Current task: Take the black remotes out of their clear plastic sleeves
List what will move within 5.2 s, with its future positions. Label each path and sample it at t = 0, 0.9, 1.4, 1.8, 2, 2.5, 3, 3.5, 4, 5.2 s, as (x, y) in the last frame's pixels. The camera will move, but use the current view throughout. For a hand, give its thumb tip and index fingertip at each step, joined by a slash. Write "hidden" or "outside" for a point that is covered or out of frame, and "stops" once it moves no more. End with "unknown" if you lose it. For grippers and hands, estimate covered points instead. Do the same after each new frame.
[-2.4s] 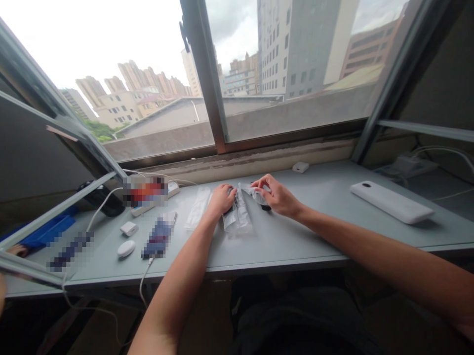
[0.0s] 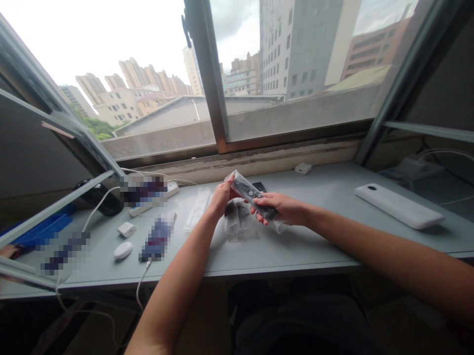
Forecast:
black remote control: (254, 196) (257, 201) (258, 200) (261, 203) (262, 203) (265, 203) (265, 189) (267, 184) (265, 184) (263, 187)
clear plastic sleeve: (258, 201) (252, 195) (248, 189) (248, 191) (243, 186) (215, 179) (210, 196) (206, 211) (206, 208) (200, 206)
left hand: (236, 173)/(241, 185) (240, 177)/(241, 188) (243, 178)/(249, 190) (241, 177)/(249, 185) (239, 175)/(245, 187) (204, 173)/(208, 173) unknown
right hand: (252, 202)/(253, 206) (252, 202)/(253, 207) (252, 201)/(252, 207) (251, 202)/(253, 210) (252, 201)/(254, 208) (258, 189)/(248, 203) (265, 181)/(260, 187) (266, 178)/(257, 184) (266, 177)/(255, 183) (266, 180)/(257, 187)

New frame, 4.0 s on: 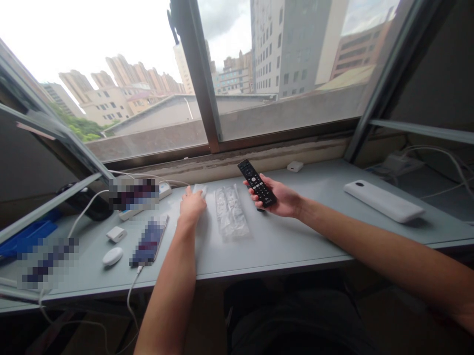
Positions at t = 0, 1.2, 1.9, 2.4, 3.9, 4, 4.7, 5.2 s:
black remote control: (257, 183) (255, 187) (256, 184) (257, 186) (252, 182) (253, 183) (242, 195) (252, 186)
left hand: (203, 201)/(203, 194) (227, 189)/(227, 187) (229, 190)/(227, 185) (230, 190)/(225, 182) (232, 192)/(231, 186) (231, 193)/(231, 186) unknown
right hand: (258, 177)/(247, 182) (258, 179)/(249, 186) (258, 178)/(247, 184) (259, 179)/(249, 185) (249, 189)/(244, 185) (250, 191)/(244, 185) (244, 204)/(240, 188) (253, 181)/(248, 188)

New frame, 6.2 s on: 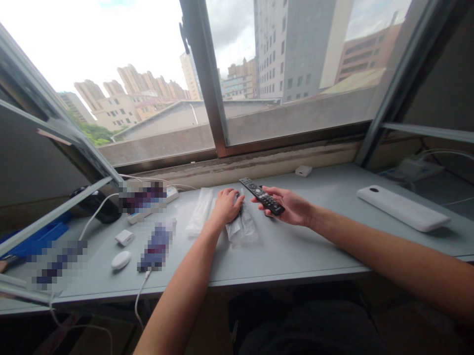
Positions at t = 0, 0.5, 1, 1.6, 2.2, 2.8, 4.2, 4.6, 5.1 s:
black remote control: (262, 196) (260, 189) (263, 194) (257, 202) (251, 190) (256, 198) (249, 203) stops
left hand: (242, 196)/(239, 193) (242, 196)/(239, 193) (241, 196)/(240, 193) (241, 197)/(240, 194) (240, 196)/(240, 193) (234, 198)/(235, 194) (234, 200)/(234, 196) (238, 203)/(236, 196) (240, 206)/(239, 198)
right hand: (263, 189)/(255, 191) (263, 191)/(258, 185) (259, 204)/(256, 188) (258, 210)/(251, 194) (262, 201)/(250, 187) (262, 214)/(245, 206) (254, 224)/(245, 208) stops

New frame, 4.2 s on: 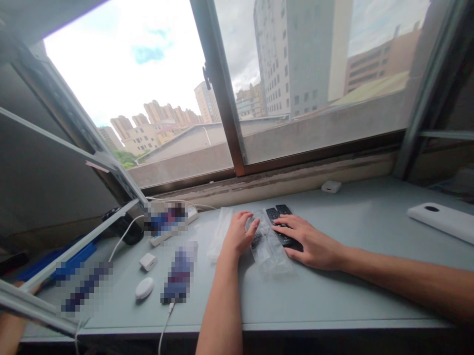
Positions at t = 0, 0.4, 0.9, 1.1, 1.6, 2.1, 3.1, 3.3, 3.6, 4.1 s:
black remote control: (270, 242) (270, 242) (270, 242) (270, 242) (273, 236) (273, 234) (275, 241) (278, 243) (278, 248) (278, 248)
clear plastic sleeve: (272, 247) (272, 247) (272, 247) (272, 247) (276, 242) (276, 241) (283, 249) (287, 253) (284, 255) (283, 253)
left hand: (258, 221)/(256, 216) (262, 224)/(259, 216) (266, 228)/(263, 218) (265, 228)/(263, 219) (261, 224)/(262, 217) (250, 211)/(258, 213) (246, 205)/(260, 209) (251, 208)/(262, 211) (255, 211)/(262, 214) (257, 213)/(266, 218)
right hand: (284, 250)/(271, 230) (284, 249)/(271, 230) (282, 249)/(270, 229) (283, 250)/(269, 230) (288, 256)/(275, 258) (304, 282)/(284, 270) (285, 233)/(265, 256) (282, 238)/(269, 262) (281, 259)/(268, 262) (282, 263)/(272, 264)

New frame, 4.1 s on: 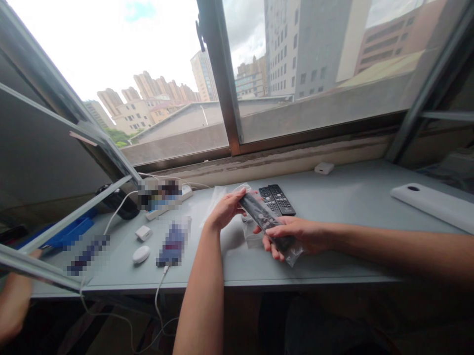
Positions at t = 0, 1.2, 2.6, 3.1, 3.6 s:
clear plastic sleeve: (270, 225) (256, 209) (219, 185) (209, 190) (222, 189)
left hand: (249, 189)/(258, 195) (249, 193)/(249, 202) (227, 184)/(224, 181) (210, 191)/(204, 185) (217, 190)/(215, 181)
right hand: (268, 233)/(259, 234) (267, 231)/(258, 232) (266, 229)/(255, 232) (267, 210)/(262, 237) (269, 211)/(263, 235)

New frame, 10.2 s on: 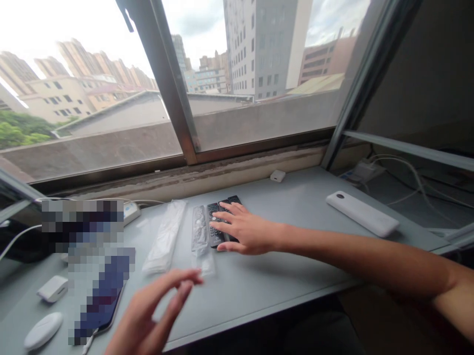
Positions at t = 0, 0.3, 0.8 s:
left hand: (186, 269)/(194, 259) (194, 207)/(189, 208) (204, 208)/(198, 208)

